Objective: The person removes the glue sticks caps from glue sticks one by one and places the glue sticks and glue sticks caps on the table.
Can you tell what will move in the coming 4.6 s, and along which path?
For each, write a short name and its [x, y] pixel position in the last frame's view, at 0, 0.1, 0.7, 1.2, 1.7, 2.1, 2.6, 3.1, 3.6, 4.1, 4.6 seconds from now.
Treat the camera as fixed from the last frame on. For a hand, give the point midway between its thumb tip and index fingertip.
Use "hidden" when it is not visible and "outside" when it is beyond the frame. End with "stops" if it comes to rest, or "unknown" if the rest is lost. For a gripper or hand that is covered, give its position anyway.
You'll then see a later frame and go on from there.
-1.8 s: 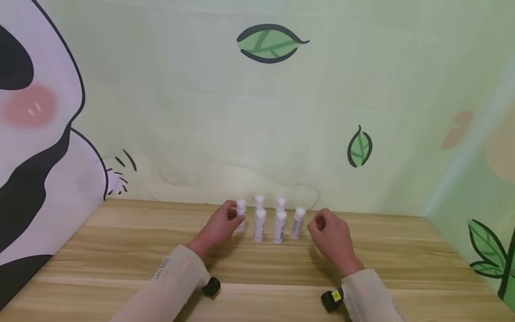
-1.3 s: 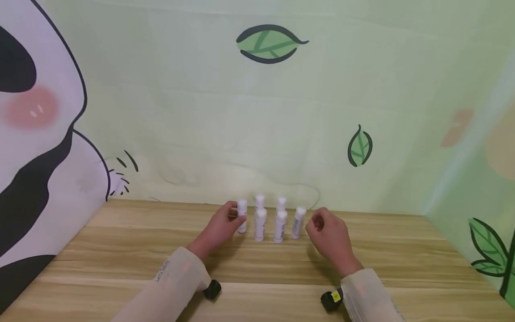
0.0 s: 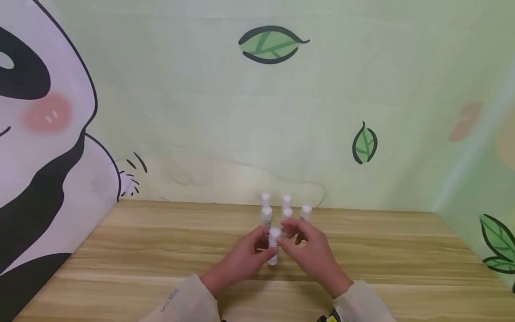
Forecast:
white glue stick: [274, 249] [276, 251] [275, 257] [275, 258] [276, 258] [276, 259] [276, 260] [272, 255] [262, 246] [242, 233] [223, 222]
translucent glue stick cap: [275, 233] [277, 236] [277, 241] [277, 241] [277, 241] [277, 242] [280, 238] [285, 234] [294, 235] [315, 234] [334, 230]
left hand: [274, 235] [276, 238] [277, 242] [277, 244] [278, 244] [278, 246] [277, 243] [273, 241] [263, 233] [244, 221] [225, 212]
right hand: [274, 227] [274, 228] [270, 236] [270, 236] [270, 236] [270, 237] [273, 233] [277, 228] [286, 229] [305, 226] [322, 223]

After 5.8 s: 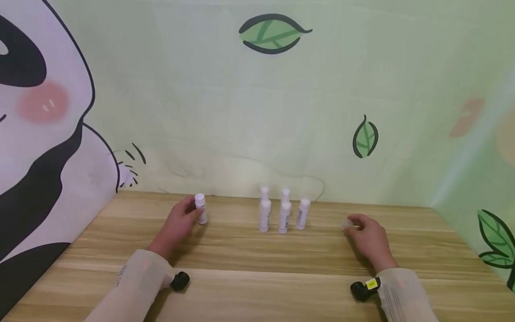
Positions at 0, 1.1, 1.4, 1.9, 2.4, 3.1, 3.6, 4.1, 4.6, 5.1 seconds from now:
white glue stick: [265, 217] [265, 217] [265, 217] [265, 217] [265, 217] [265, 217] [265, 217] [265, 217] [267, 222] [273, 238]
translucent glue stick cap: [266, 204] [266, 204] [266, 204] [266, 204] [266, 204] [266, 204] [265, 204] [265, 204] [268, 208] [275, 224]
left hand: [204, 199] [202, 197] [201, 190] [216, 189] [244, 203] [261, 209] [265, 208] [265, 209] [267, 215] [272, 229]
right hand: [337, 216] [337, 218] [337, 218] [337, 218] [337, 218] [337, 218] [338, 218] [338, 218] [321, 211] [280, 222]

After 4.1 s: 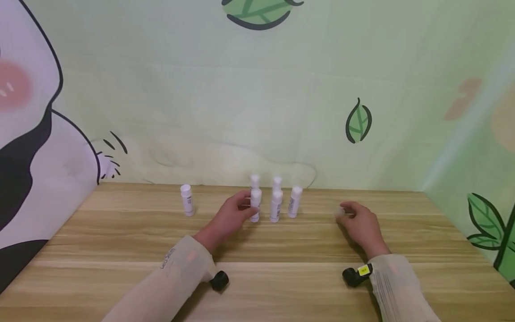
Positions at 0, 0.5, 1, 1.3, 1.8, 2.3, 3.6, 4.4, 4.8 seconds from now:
white glue stick: [256, 207] [258, 212] [264, 228] [266, 235] [267, 238] [267, 240] [226, 223] [188, 218] [184, 218]
translucent glue stick cap: [256, 193] [259, 197] [266, 213] [267, 220] [269, 224] [271, 221] [311, 210] [348, 219] [348, 223]
left hand: [256, 199] [259, 204] [263, 218] [266, 223] [268, 226] [268, 226] [228, 212] [192, 208] [189, 207]
right hand: [330, 205] [313, 198] [272, 211] [264, 216] [261, 220] [264, 216] [300, 204] [336, 213] [336, 217]

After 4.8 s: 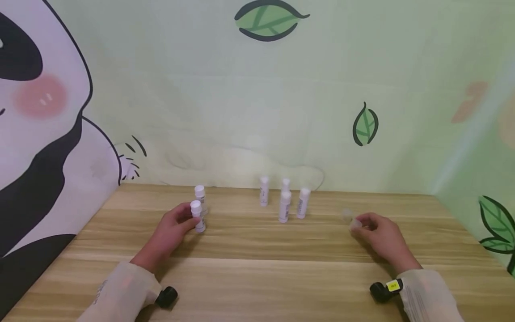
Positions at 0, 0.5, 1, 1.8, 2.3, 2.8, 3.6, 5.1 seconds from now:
left hand: [202, 207] [201, 207] [199, 206] [198, 206] [199, 205] [199, 205] [203, 192] [264, 199]

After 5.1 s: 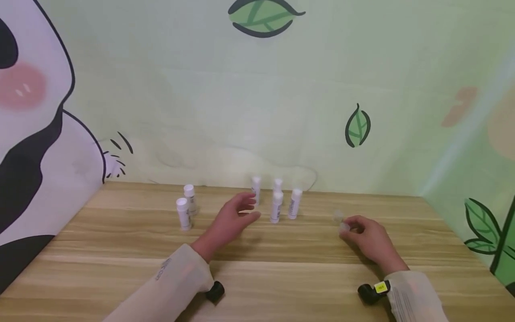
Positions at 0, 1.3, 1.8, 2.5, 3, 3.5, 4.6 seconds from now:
white glue stick: [276, 208] [276, 208] [277, 208] [275, 211] [275, 217] [271, 231] [266, 261]
translucent glue stick cap: [278, 196] [278, 196] [278, 197] [277, 198] [277, 203] [272, 217] [267, 246]
left hand: [255, 200] [275, 199] [276, 200] [275, 201] [275, 206] [270, 220] [267, 247]
right hand: [332, 222] [333, 221] [333, 221] [332, 220] [329, 211] [284, 218] [261, 240]

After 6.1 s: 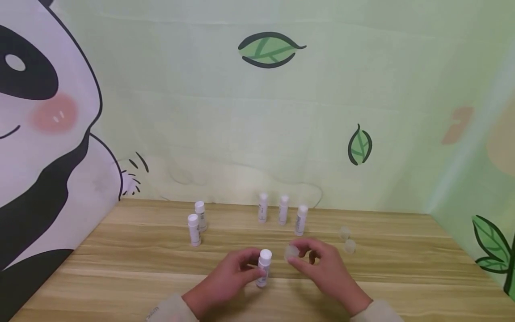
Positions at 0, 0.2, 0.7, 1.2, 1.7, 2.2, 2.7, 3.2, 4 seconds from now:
white glue stick: [263, 268] [253, 262] [225, 254] [205, 250] [191, 247] stops
translucent glue stick cap: [291, 253] [304, 253] [331, 251] [351, 252] [354, 254] stops
left hand: [265, 254] [255, 250] [229, 243] [210, 239] [196, 233] [195, 233] [195, 233] [194, 229] [198, 221]
right hand: [284, 245] [294, 246] [319, 243] [337, 244] [340, 246] stops

